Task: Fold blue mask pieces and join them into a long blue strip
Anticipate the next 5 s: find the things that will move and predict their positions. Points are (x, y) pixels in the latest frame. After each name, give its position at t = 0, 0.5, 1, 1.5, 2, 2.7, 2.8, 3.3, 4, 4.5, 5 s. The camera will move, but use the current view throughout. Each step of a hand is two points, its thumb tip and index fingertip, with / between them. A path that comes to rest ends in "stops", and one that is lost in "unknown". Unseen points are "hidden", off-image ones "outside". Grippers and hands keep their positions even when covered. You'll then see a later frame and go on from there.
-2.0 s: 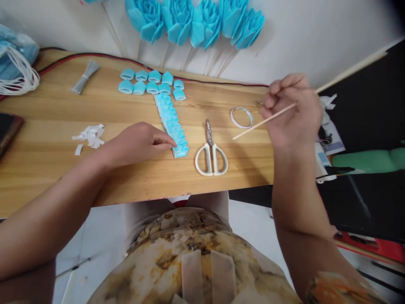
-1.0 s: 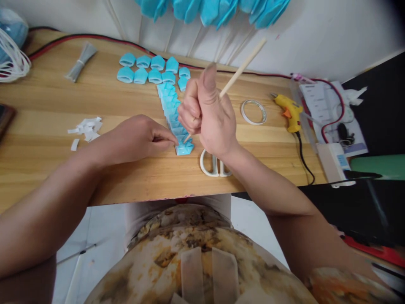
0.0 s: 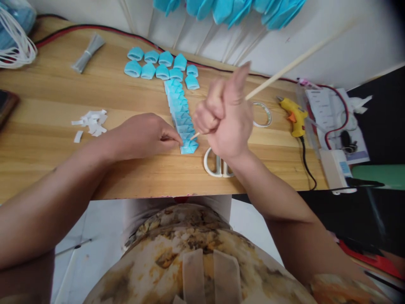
wooden skewer: (252, 95) (226, 94) (229, 98) (229, 97) (240, 95) (227, 124) (219, 121) (225, 123) (221, 121) (218, 119) (227, 119)
right hand: (236, 44)/(216, 114) (210, 51)/(204, 117) (225, 57)/(207, 121) (217, 65)/(202, 122) (271, 30)/(228, 61) unknown

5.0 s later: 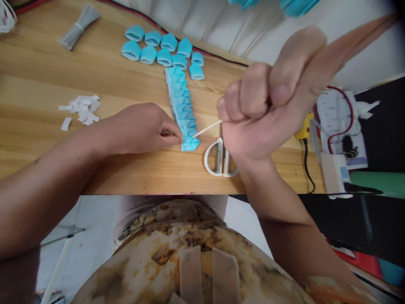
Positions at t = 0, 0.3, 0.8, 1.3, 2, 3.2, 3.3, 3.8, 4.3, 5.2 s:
right hand: (296, 31)/(273, 101) (289, 7)/(268, 103) unknown

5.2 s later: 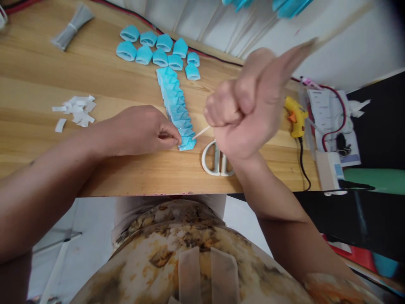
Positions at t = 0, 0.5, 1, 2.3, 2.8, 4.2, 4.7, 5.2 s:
wooden skewer: (237, 105) (236, 115) (228, 118) (231, 112) (233, 104) (233, 104) (239, 99) (353, 28)

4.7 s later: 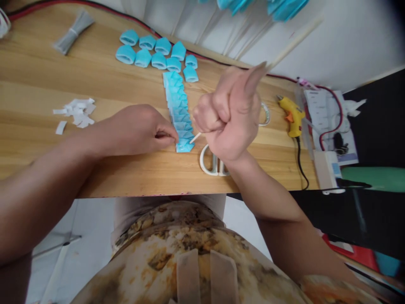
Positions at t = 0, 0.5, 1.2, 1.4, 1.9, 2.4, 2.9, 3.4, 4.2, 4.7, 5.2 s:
wooden skewer: (231, 101) (318, 40) (283, 132) stops
folded blue mask petal: (190, 74) (190, 74) (190, 74) (190, 74) (190, 74) (190, 74) (190, 74) (188, 73) (199, 74) (222, 72) (227, 64)
right hand: (256, 22)/(228, 116) outside/(286, 59) (239, 87)/(235, 86) (201, 76)/(193, 79) unknown

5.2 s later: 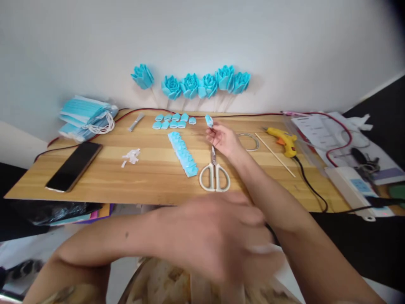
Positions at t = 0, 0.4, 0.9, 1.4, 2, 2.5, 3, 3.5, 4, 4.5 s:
long blue strip of joined petals: (183, 154) (181, 149) (177, 146) (176, 166) stops
folded blue mask petal: (209, 121) (207, 122) (208, 120) (195, 126) (191, 134) (192, 131) (193, 129) (195, 128) stops
left hand: (267, 269)/(255, 254) (199, 171)/(200, 172) (192, 165)/(199, 164) (196, 130)/(192, 136) (190, 132)/(184, 136) (183, 126)/(182, 132) (191, 136)/(191, 138) (191, 138)/(192, 140) (188, 141)/(191, 143) (189, 139)/(190, 143)
right hand: (211, 127)/(212, 122) (209, 128)/(209, 122) (210, 125)/(211, 120) (199, 133)/(197, 124) (196, 135)/(197, 140) (197, 133)/(200, 140) (196, 135)/(198, 138) (196, 137)/(195, 140) stops

